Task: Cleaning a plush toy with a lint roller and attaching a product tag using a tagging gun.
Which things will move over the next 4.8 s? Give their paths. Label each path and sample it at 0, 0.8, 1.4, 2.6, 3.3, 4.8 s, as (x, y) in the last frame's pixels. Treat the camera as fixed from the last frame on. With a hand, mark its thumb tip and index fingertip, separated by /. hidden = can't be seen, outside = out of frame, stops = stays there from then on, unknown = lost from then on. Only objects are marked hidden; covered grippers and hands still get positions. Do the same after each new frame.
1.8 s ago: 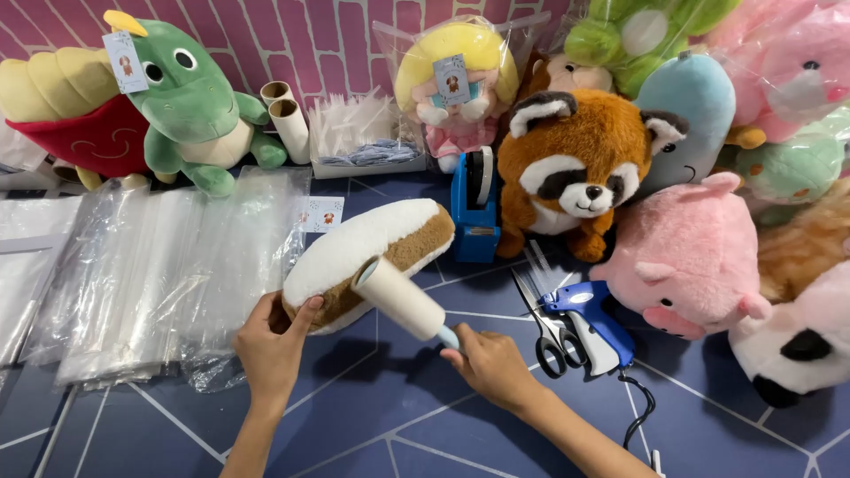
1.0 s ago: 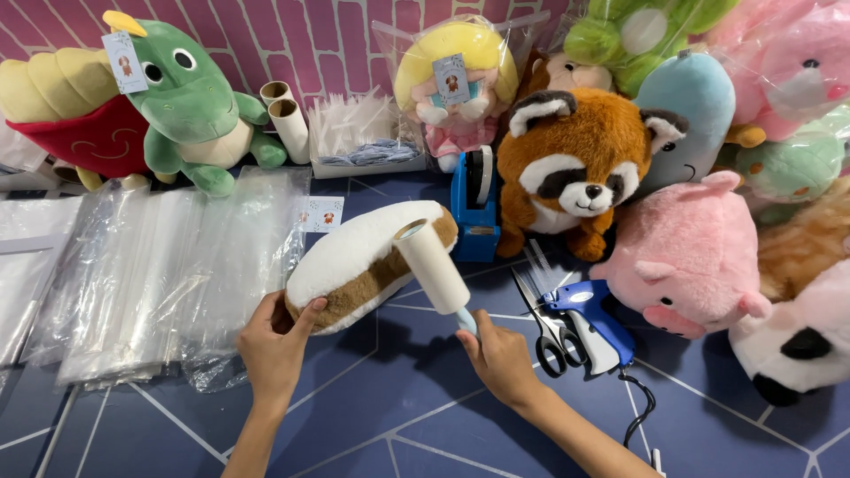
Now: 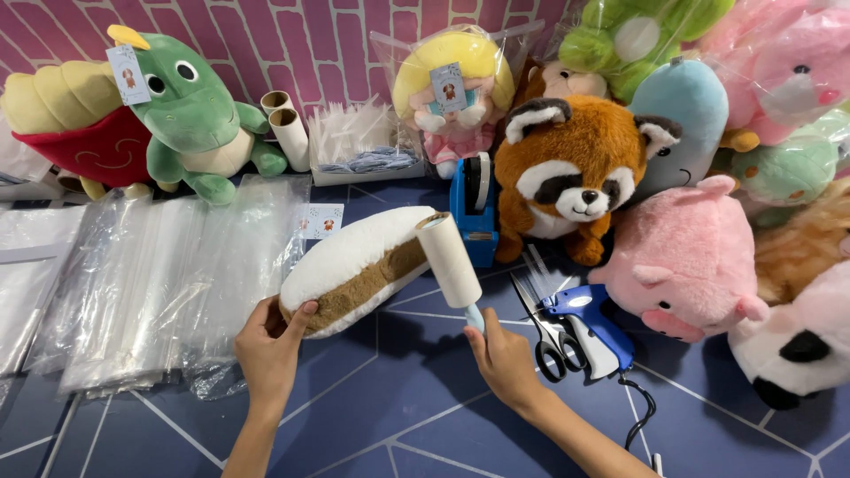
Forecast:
lint roller with light blue handle: (453, 270) (452, 269) (452, 268) (444, 271) (452, 265) (424, 283)
left hand: (314, 304)/(298, 303) (329, 313)/(302, 293) (338, 311)/(301, 307) (336, 309)/(305, 322) (327, 304)/(304, 320) (308, 297)/(301, 312)

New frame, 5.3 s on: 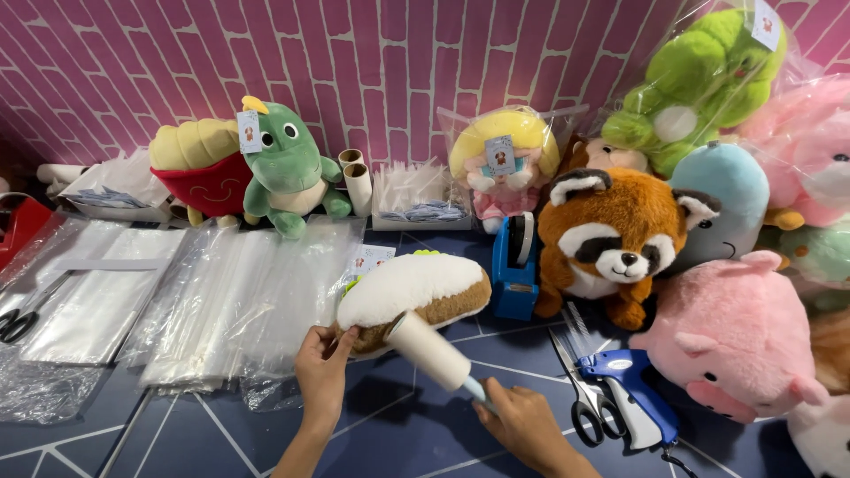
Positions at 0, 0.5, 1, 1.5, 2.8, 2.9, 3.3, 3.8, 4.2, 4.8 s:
white sandwich-shaped plush toy: (412, 299) (406, 303) (382, 311) (395, 309) (396, 307) (397, 308) (403, 308) (435, 311) (448, 316) (449, 321)
lint roller with light blue handle: (437, 357) (490, 308) (474, 298) (475, 267) (481, 219) (482, 218) (484, 212) stops
left hand: (353, 327)/(342, 345) (342, 337)/(331, 332) (323, 352)/(301, 335) (341, 357)/(321, 326) (349, 359)/(324, 318) (352, 365)/(326, 318) (364, 368)/(337, 338) (502, 364)/(519, 355) (503, 379)/(503, 361) (420, 361)/(373, 292)
right hand: (478, 406)/(486, 396) (513, 370)/(519, 344) (496, 343)/(503, 329) (499, 292)/(509, 282) (470, 160)/(478, 134) (474, 158)/(482, 130) (453, 339)/(449, 303) (515, 303)/(464, 311) (512, 322)/(488, 323) (513, 330)/(500, 313)

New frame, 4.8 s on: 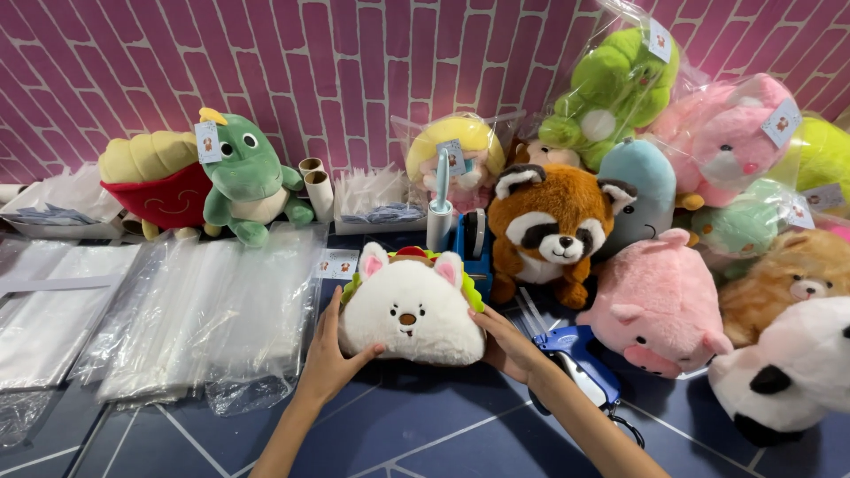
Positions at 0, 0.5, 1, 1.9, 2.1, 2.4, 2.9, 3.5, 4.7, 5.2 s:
sheet of printed product tags: (335, 264) (335, 264) (347, 255) (341, 260) (344, 271) (366, 266) (355, 267) (355, 257) (435, 300) (419, 309)
left hand: (384, 346)/(336, 286) (355, 323)/(359, 301) (358, 269)/(343, 239) (335, 261)/(347, 254) (341, 264)/(354, 266) (371, 267)/(386, 253) (359, 285)/(341, 259) (345, 265)/(331, 252) (428, 334)/(428, 316) (415, 336)/(413, 316)
right hand: (469, 312)/(458, 299) (484, 307)/(471, 309) (516, 322)/(499, 314) (522, 323)/(504, 312) (521, 323)/(503, 313) (522, 323)/(505, 313) (520, 325)/(503, 314) (522, 326)/(504, 313) (585, 377)/(583, 371) (547, 395)/(563, 400)

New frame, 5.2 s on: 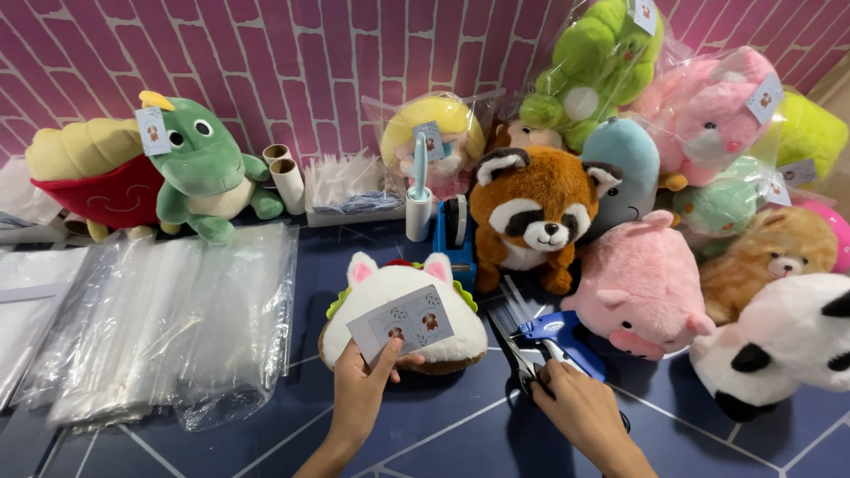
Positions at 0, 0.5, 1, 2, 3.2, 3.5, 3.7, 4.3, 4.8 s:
sheet of printed product tags: (401, 325) (405, 320) (371, 317) (407, 340) (414, 349) stops
black-handled scissors: (519, 358) (536, 345) (467, 375) (441, 404) stops
left hand: (397, 340)/(394, 317) (412, 347)/(409, 334) (384, 344)/(368, 322) (412, 362)/(395, 337) (422, 371)/(404, 344) stops
right hand: (535, 385)/(550, 388) (544, 377)/(546, 389) (459, 421)/(464, 404) (446, 445)/(448, 428) (455, 442)/(436, 419) (456, 442)/(432, 417) (456, 441)/(428, 411) (457, 444)/(436, 420) (457, 443)/(445, 426)

